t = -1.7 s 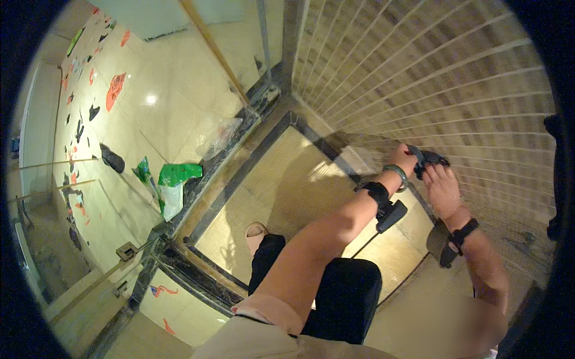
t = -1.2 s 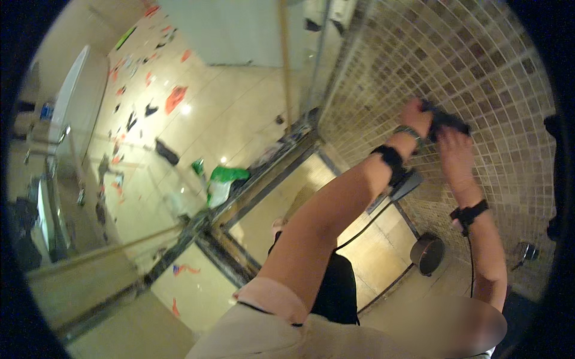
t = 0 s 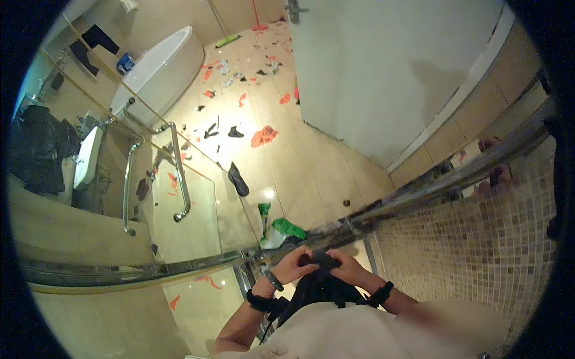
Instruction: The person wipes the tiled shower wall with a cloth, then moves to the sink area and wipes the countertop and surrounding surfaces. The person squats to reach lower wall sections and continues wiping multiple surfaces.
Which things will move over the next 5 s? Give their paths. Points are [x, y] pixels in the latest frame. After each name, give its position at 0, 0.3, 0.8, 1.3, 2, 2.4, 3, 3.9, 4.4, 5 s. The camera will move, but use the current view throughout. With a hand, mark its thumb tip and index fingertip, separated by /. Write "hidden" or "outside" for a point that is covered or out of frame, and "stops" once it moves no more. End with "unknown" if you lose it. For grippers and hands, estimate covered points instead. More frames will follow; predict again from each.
gray-blue cloth: [319, 263] [317, 231] [287, 145] [250, 113] [219, 80] [192, 77] [173, 78] [156, 78] [143, 86] [135, 90]
left hand: [315, 266]/[310, 260] [303, 226]/[306, 217] [283, 144]/[284, 141] [241, 102]/[242, 102] [206, 78]/[209, 78] [181, 76]/[183, 76] [164, 78]/[165, 79] [148, 80]/[149, 81] [136, 90]/[137, 91] [129, 93]/[130, 95]
right hand: [329, 270]/[327, 259] [329, 235]/[326, 222] [291, 152]/[292, 145] [261, 119]/[259, 116] [232, 76]/[228, 79] [202, 73]/[201, 76] [182, 71]/[181, 75] [164, 73]/[163, 75] [150, 80]/[149, 83] [140, 84]/[140, 87]

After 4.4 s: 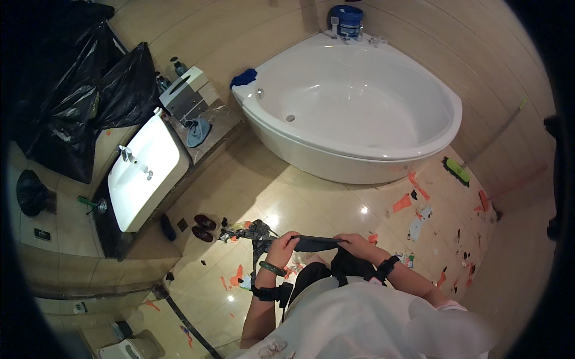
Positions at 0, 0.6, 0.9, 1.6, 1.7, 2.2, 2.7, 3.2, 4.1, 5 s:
gray-blue cloth: [315, 243] [301, 196] [309, 168] [256, 137] [242, 123] [227, 120] [214, 118] [217, 124] stops
left hand: [297, 239]/[298, 235] [284, 194]/[284, 192] [293, 165]/[293, 165] [240, 142]/[240, 140] [229, 131]/[229, 129] [234, 136]/[234, 133] [227, 127]/[221, 125] [215, 134]/[206, 133] [218, 131]/[215, 131] [230, 132]/[221, 130]
right hand: [338, 243]/[333, 239] [324, 193]/[318, 192] [328, 167]/[323, 168] [274, 130]/[270, 132] [259, 115]/[255, 116] [241, 119]/[233, 119] [227, 122]/[218, 120] [232, 118]/[224, 119] stops

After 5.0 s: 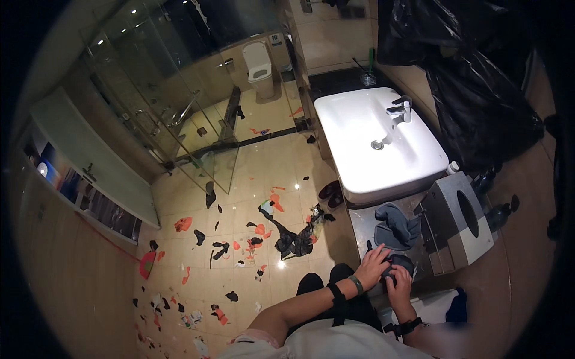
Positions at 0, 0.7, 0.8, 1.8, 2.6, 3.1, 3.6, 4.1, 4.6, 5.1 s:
gray-blue cloth: [395, 265] [356, 171] [353, 160] [356, 169] [351, 169] stops
gray-blue cloth: [395, 226] [389, 224] [389, 224] [391, 233] [392, 221] [393, 219] [388, 207] [391, 206] [389, 206] [375, 250]
left hand: [380, 272]/[388, 262] [343, 176]/[339, 173] [342, 170]/[340, 164] [346, 195]/[359, 173] [360, 194]/[363, 175] [381, 235]/[389, 219] [380, 233]/[377, 214] [380, 234]/[377, 217] [378, 232]/[374, 214] [375, 265]/[378, 249]
right hand: [389, 278]/[391, 273] [388, 240]/[391, 228] [389, 239]/[392, 229] [390, 245]/[397, 234] [388, 228]/[397, 213] [386, 236]/[394, 219] [382, 223]/[387, 206] [383, 219]/[389, 204] [380, 219]/[386, 203] [372, 273]/[373, 258]

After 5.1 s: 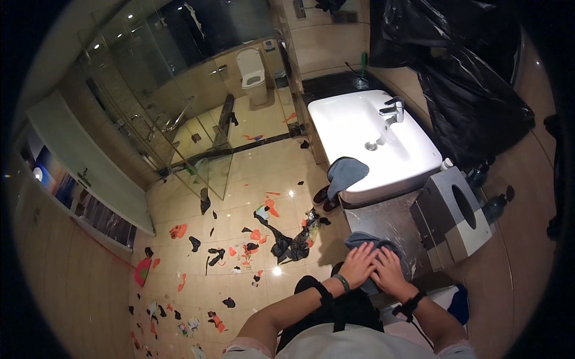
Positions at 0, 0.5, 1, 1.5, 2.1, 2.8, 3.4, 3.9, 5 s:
gray-blue cloth: [373, 249] [394, 244] [396, 242] [386, 258] [367, 240] [404, 252] [377, 231] [379, 244] [384, 260]
left hand: [374, 264]/[376, 247] [396, 260]/[395, 239] [397, 259]/[398, 238] [381, 272]/[383, 250] [367, 249]/[367, 229] [402, 265]/[409, 246] [373, 235]/[378, 217] unknown
right hand: [371, 272]/[372, 257] [393, 267]/[399, 247] [399, 262]/[402, 247] [384, 277]/[387, 259] [371, 254]/[372, 237] [402, 271]/[410, 255] [378, 242]/[384, 227] [370, 254]/[378, 238] [377, 273]/[387, 256]

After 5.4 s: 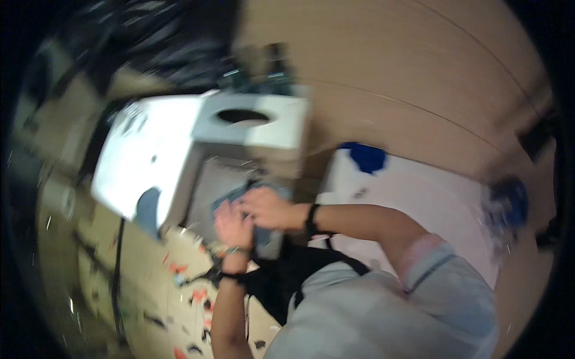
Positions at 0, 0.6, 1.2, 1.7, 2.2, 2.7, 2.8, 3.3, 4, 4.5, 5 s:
gray-blue cloth: [250, 206] [237, 217] [234, 218] [237, 217] [250, 223] [228, 207] [235, 212] [238, 211] [243, 211] [246, 198] [238, 202]
left hand: [251, 218]/[238, 201] [248, 224]/[232, 212] [242, 225]/[225, 215] unknown
right hand: [254, 221]/[243, 210] [251, 223]/[235, 210] [248, 226]/[233, 214] [258, 226]/[242, 213] [267, 231]/[250, 218] [244, 211]/[229, 199] [251, 219]/[235, 206] [254, 217]/[239, 204] [278, 204]/[266, 195] [272, 204]/[264, 188] [271, 201]/[265, 191]

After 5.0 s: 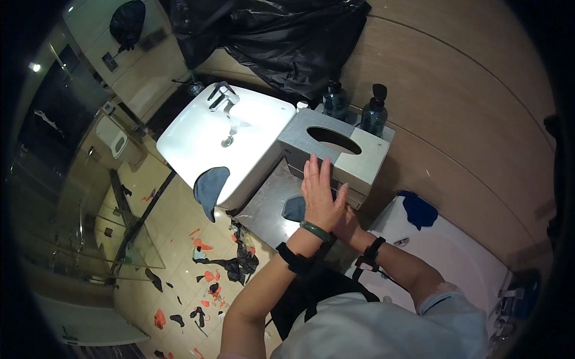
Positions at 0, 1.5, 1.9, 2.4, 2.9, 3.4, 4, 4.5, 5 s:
gray-blue cloth: [295, 209] [326, 196] [319, 214] [321, 207] [299, 202] [251, 199] [277, 201] [289, 203] [289, 205]
gray and white tissue box lid: [333, 143] [298, 238] [293, 221] [293, 217] [300, 224] stops
left hand: [345, 187]/[326, 159] [319, 279]/[327, 248] [319, 256]/[325, 228] [321, 248]/[320, 229] [283, 204]/[264, 194] [277, 200]/[255, 191] [274, 208]/[262, 198] [288, 206]/[271, 193] [285, 205]/[267, 193]
right hand: [325, 219]/[322, 207] [347, 200]/[340, 191] [346, 212]/[338, 202] [343, 210]/[336, 199] [320, 201]/[311, 188] [268, 203]/[257, 191] [291, 216]/[278, 212] [299, 215]/[288, 199] [301, 209]/[290, 199]

